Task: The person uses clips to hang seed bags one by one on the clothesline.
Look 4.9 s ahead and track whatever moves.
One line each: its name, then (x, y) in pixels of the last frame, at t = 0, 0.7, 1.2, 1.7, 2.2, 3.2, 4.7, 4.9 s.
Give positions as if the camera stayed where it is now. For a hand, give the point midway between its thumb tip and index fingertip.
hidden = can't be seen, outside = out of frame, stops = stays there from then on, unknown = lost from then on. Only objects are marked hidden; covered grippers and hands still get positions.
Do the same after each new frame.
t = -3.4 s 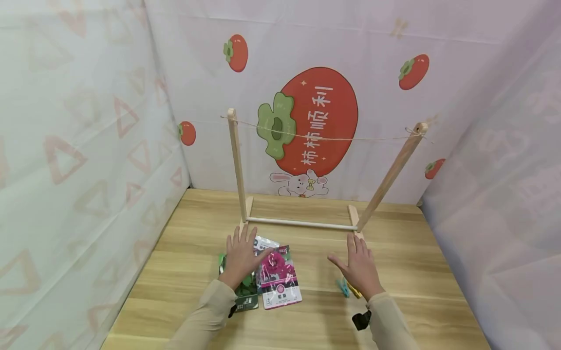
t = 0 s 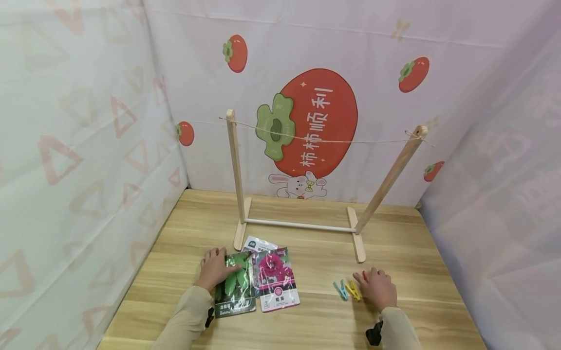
green leaf seed packet: (235, 285) (235, 285) (237, 285) (238, 286) (236, 287) (237, 276) (235, 264) (235, 262)
red clothespin: (365, 277) (363, 277) (362, 277) (362, 278) (363, 276) (364, 276) (365, 256) (364, 251)
left hand: (232, 259) (229, 265) (229, 267) (227, 269) (224, 269) (221, 257) (213, 242) (212, 240)
right hand: (365, 276) (362, 282) (363, 285) (363, 285) (361, 282) (361, 280) (361, 257) (361, 251)

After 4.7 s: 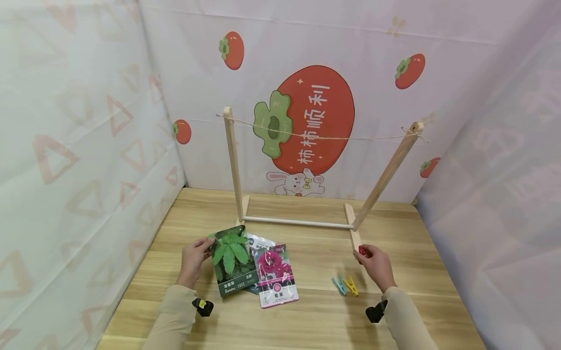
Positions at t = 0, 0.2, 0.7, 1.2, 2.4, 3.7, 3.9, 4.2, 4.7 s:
green leaf seed packet: (234, 261) (234, 258) (232, 255) (233, 251) (232, 239) (243, 222) (243, 220) (244, 217) (246, 213)
red clothespin: (363, 252) (361, 247) (357, 246) (357, 239) (357, 223) (352, 213) (352, 211) (349, 208) (344, 201)
left hand: (211, 240) (211, 238) (210, 233) (210, 230) (211, 216) (221, 198) (223, 197) (224, 194) (225, 187)
right hand: (359, 253) (359, 247) (357, 242) (357, 236) (358, 220) (352, 212) (352, 210) (352, 206) (347, 198)

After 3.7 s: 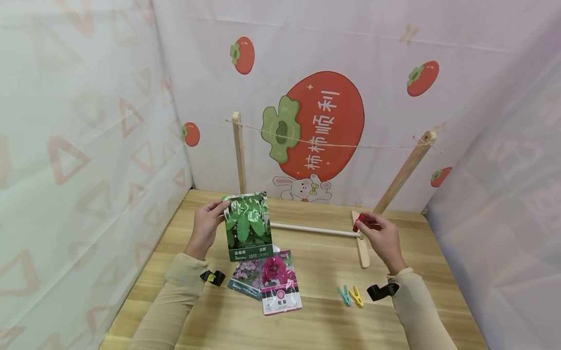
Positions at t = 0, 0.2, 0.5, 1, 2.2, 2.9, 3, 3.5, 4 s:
green leaf seed packet: (248, 227) (249, 225) (249, 222) (251, 217) (262, 197) (265, 186) (264, 186) (265, 182) (268, 178)
red clothespin: (359, 222) (360, 220) (357, 216) (352, 209) (342, 187) (332, 169) (331, 167) (322, 151) (302, 130)
left hand: (227, 202) (229, 200) (230, 197) (231, 191) (243, 170) (245, 159) (245, 158) (247, 152) (251, 148)
right hand: (360, 221) (360, 219) (360, 214) (355, 206) (344, 183) (334, 164) (333, 162) (324, 145) (304, 123)

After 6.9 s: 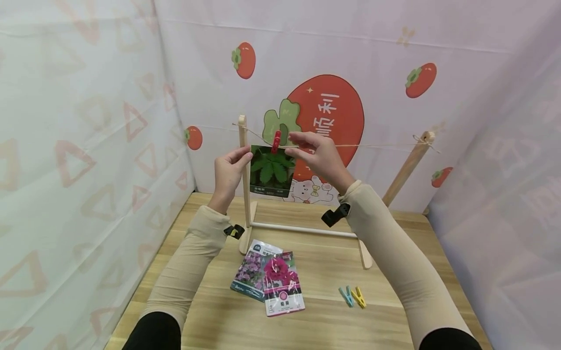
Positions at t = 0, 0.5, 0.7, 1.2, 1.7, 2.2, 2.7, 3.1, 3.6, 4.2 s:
left hand: (250, 149) (249, 159) (248, 165) (248, 179) (253, 194) (252, 205) (251, 216) (252, 225) (252, 231) (251, 241)
right hand: (288, 143) (301, 163) (306, 171) (321, 191) (324, 206) (330, 217) (335, 229) (338, 240) (342, 249) (350, 261)

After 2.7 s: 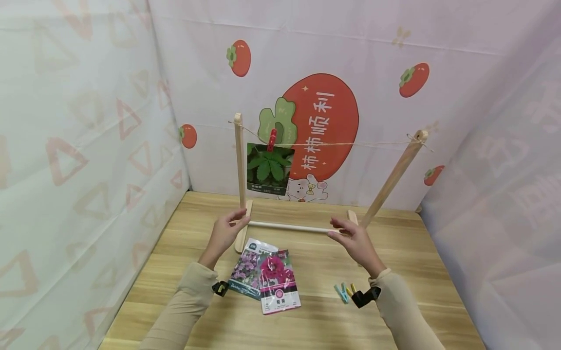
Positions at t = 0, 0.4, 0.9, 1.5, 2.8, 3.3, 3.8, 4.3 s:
left hand: (247, 215) (247, 223) (248, 229) (246, 240) (247, 264) stops
right hand: (330, 227) (334, 237) (337, 247) (345, 259) (353, 289) (349, 289) (353, 295) (354, 297)

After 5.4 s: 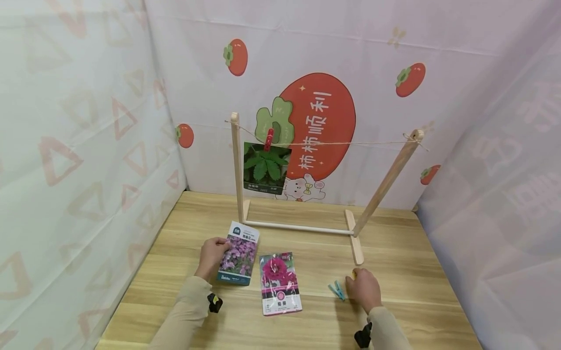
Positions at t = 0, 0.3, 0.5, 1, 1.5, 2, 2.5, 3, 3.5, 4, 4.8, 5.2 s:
purple flower seed packet with white top: (238, 254) (238, 249) (238, 245) (240, 240) (243, 235) (245, 233) (245, 230) (247, 228) (249, 225) (251, 222) (256, 213) (262, 213)
yellow clothespin: (353, 275) (354, 272) (354, 268) (353, 261) (353, 255) (355, 248) (360, 242) (363, 237) (363, 234) (362, 229) (362, 217) (362, 208)
left hand: (229, 246) (227, 242) (227, 239) (229, 235) (230, 228) (233, 226) (233, 223) (234, 222) (234, 219) (235, 215) (240, 206) (244, 206)
right hand: (353, 278) (351, 277) (351, 275) (350, 264) (351, 254) (354, 247) (360, 241) (363, 236) (364, 232) (364, 227) (364, 213) (363, 203)

